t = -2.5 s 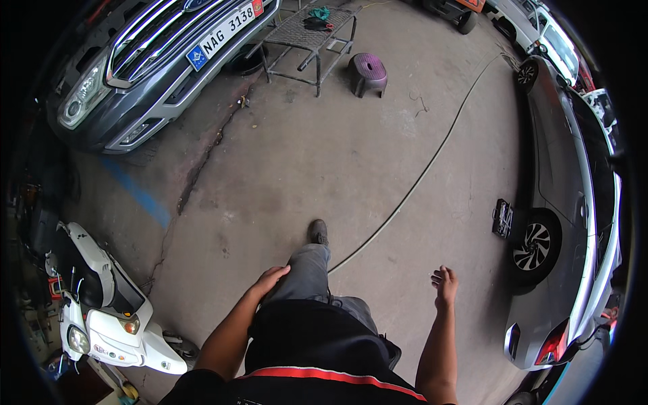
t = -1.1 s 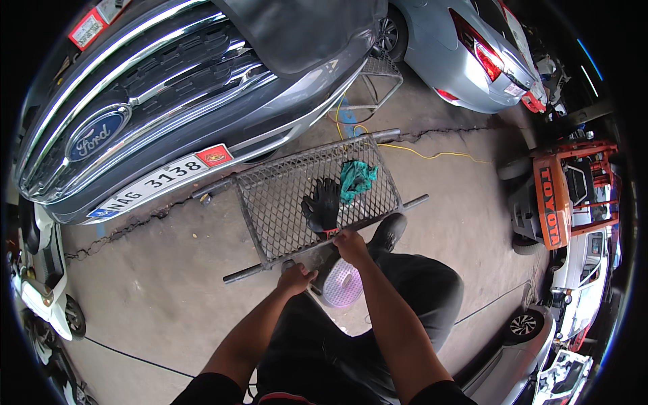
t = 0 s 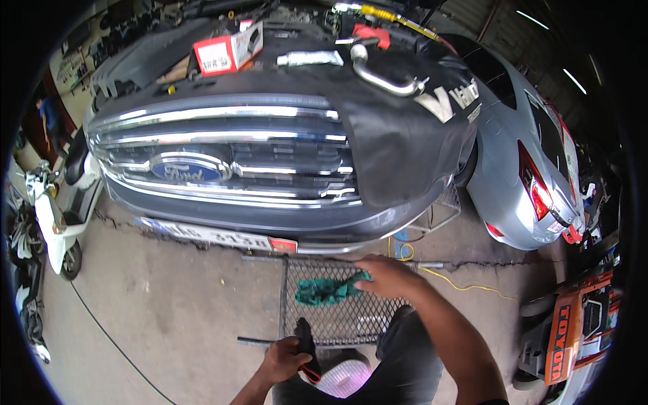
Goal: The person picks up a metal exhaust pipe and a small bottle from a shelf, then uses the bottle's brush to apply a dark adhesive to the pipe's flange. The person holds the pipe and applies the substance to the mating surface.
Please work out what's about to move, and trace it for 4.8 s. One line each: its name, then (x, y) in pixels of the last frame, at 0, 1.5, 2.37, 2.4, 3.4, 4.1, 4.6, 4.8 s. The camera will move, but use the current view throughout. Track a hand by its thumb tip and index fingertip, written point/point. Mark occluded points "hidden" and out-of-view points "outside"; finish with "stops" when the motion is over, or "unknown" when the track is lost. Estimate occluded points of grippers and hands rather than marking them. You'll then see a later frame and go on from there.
bent metal exhaust pipe: (377, 80) (377, 80) (377, 80) (377, 80) (338, 45) (282, 30) stops
black work gloves with red cuffs: (306, 349) outside (279, 12) (280, 23) (278, 60) stops
green rag: (330, 290) (273, 75) hidden hidden hidden hidden hidden hidden
silver sealant tube: (310, 59) (310, 78) (196, 52) stops
left hand: (309, 356)/(305, 353) (229, 101)/(222, 108) (271, 38)/(261, 47) (270, 47)/(261, 55) (355, 53)/(341, 63) (290, 31)/(293, 44) (293, 29)/(297, 41) (296, 29)/(300, 41)
right hand: (357, 283)/(358, 266) (327, 79)/(313, 70) (345, 13)/(346, 12) (372, 23)/(375, 23) (428, 91)/(427, 83) (433, 93)/(432, 86) stops

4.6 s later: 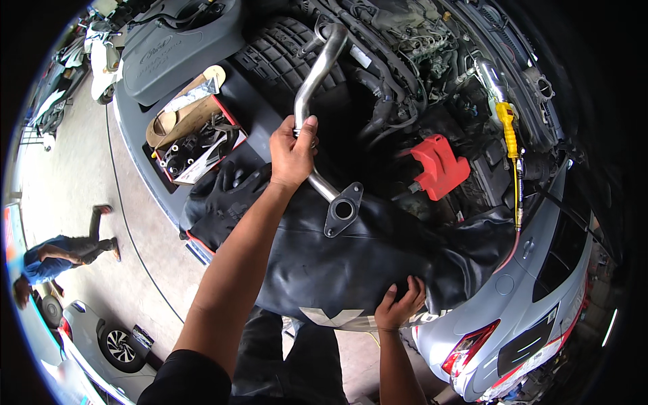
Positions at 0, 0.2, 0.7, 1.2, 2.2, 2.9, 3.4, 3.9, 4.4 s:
bent metal exhaust pipe: (302, 111) (302, 113) (308, 117) (310, 118) (301, 120) (295, 190) (285, 189) (275, 206) (266, 223)
left hand: (315, 116)/(314, 131) (316, 120)/(313, 137) (321, 123)/(315, 138) (323, 125)/(316, 137) (318, 124)/(311, 139) (307, 197)/(299, 212) (295, 205)/(277, 209) (286, 223)/(264, 220) (162, 132)/(158, 129)
right hand: (393, 286)/(410, 277) (395, 287)/(412, 278) (369, 232)/(369, 220) (359, 215)/(356, 217) (351, 244)/(354, 235) (343, 275)/(351, 288) (384, 270)/(396, 267) (386, 279)/(402, 264) (391, 283)/(404, 268)

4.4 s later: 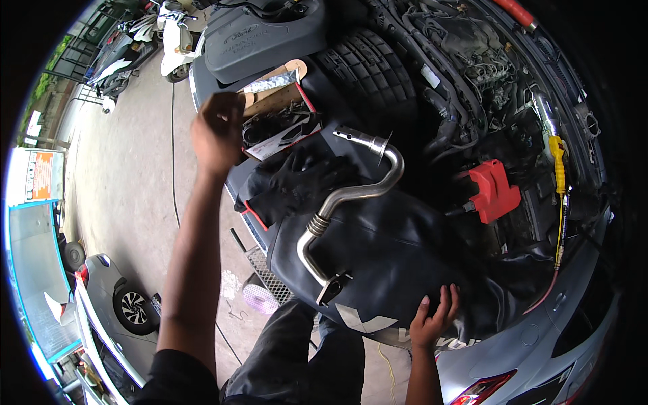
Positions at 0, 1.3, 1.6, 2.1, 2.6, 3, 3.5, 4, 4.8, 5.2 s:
bent metal exhaust pipe: (327, 208) (327, 208) (327, 208) (327, 208) (327, 208) (327, 208) (330, 202) (323, 342) (169, 254) (113, 241)
silver sealant tube: (270, 82) (257, 311) (298, 352) (317, 333) (198, 116) (249, 94) (260, 88) (260, 88) (260, 88) hidden
left hand: (243, 104)/(238, 102) (241, 321)/(249, 300) (298, 365)/(296, 337) (331, 346)/(320, 337) (211, 131)/(204, 119) (274, 86)/(276, 69) (337, 221)/(318, 210) (326, 349)/(308, 329) (173, 258)/(169, 259) (115, 241)/(120, 244)
right hand: (429, 299)/(445, 287) (386, 331)/(406, 316) (298, 374)/(301, 356) (348, 355)/(354, 345) (391, 288)/(414, 276) (385, 289)/(410, 279) (387, 286)/(411, 275) (405, 274)/(425, 265) (244, 273)/(257, 266) (187, 246)/(196, 247)

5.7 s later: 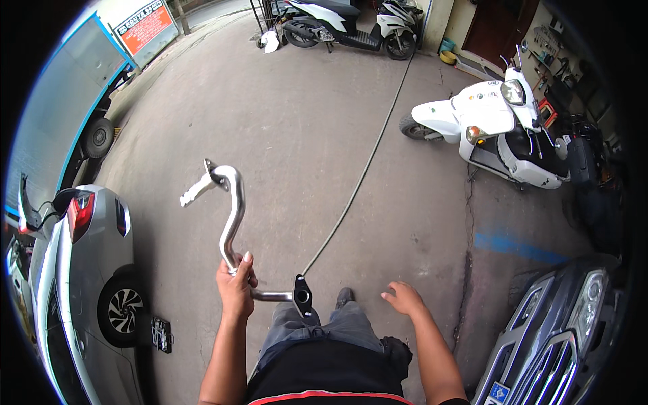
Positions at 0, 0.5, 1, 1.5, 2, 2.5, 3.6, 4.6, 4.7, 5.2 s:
bent metal exhaust pipe: (226, 246) (285, 76) (378, 23) (427, 21) (479, 36) (489, 35) (502, 33) (493, 15) (492, 12) (486, 2)
red-brown wooden door with window: (496, 28) (496, 28) (496, 28) (496, 28) (496, 28) (496, 28) (492, 23) (467, 14) (464, 9) outside
left hand: (249, 254)/(243, 261) (298, 83)/(292, 87) (383, 31)/(380, 29) (430, 27)/(427, 25) (480, 38)/(477, 37) (490, 38)/(489, 37) (503, 35)/(502, 34) (493, 16)/(492, 15) (493, 13)/(491, 13) (487, 3)/(485, 2)
right hand: (383, 295)/(389, 287) (410, 160)/(414, 166) (431, 119)/(428, 129) (456, 76)/(459, 83) (486, 97)/(483, 99) (507, 62)/(508, 64) (517, 34)/(519, 36) (486, 12)/(487, 15) (484, 10)/(484, 13) (477, 7)/(477, 9)

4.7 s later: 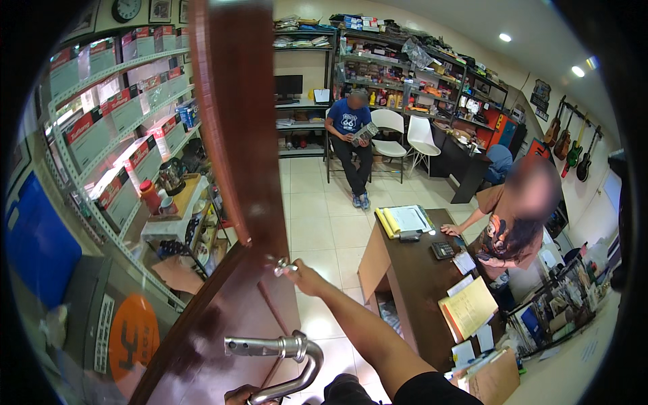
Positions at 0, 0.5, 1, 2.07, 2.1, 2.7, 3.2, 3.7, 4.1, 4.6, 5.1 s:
bent metal exhaust pipe: (271, 392) (281, 208) (300, 146) (440, 144) (442, 144) (477, 145) (466, 119) (460, 111) stops
red-brown wooden door with window: (208, 294) (124, 213) hidden hidden hidden hidden hidden hidden hidden hidden hidden
left hand: (273, 402)/(266, 393) (280, 212)/(269, 215) (301, 147)/(296, 151) (431, 146)/(432, 143) (433, 147)/(435, 144) (444, 124)/(443, 122) (436, 93)/(434, 97) (432, 88)/(431, 92) (429, 89)/(428, 96) (427, 81)/(427, 84) (428, 88)/(426, 95)
right hand: (283, 270)/(294, 268) (247, 264)/(250, 269) (347, 200)/(347, 205) (435, 140)/(433, 143) (437, 140)/(435, 143) (471, 144)/(470, 146) (461, 117)/(461, 121) (455, 110)/(455, 114) stops

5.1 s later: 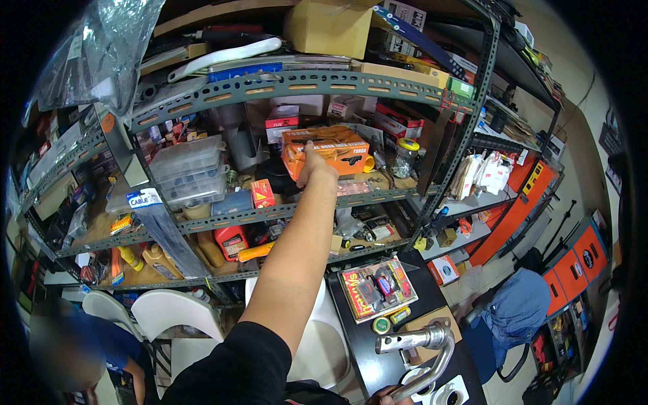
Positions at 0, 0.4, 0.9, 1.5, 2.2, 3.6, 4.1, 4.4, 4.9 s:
bent metal exhaust pipe: (412, 388) (418, 387) (420, 377) (425, 361) (426, 351) (433, 349) (416, 364) (411, 370) (416, 370)
orange door lock system box: (325, 151) (320, 140) (337, 121) (290, 111) (284, 113) (287, 107) stops
left hand: (309, 140)/(309, 169) (305, 129)/(306, 145) (318, 104)/(313, 122) (282, 95)/(259, 110) (269, 94)/(238, 95) (310, 125)/(293, 107) (237, 182)/(237, 178) (229, 191)/(234, 187) (226, 191)/(233, 187)
right hand: (384, 394)/(378, 396) (392, 394)/(385, 396) (390, 385)/(386, 388) (390, 370)/(386, 374) (389, 366)/(385, 370) (394, 369)/(391, 370) (389, 373)/(385, 375) (383, 379)/(382, 380) (388, 379)/(385, 379)

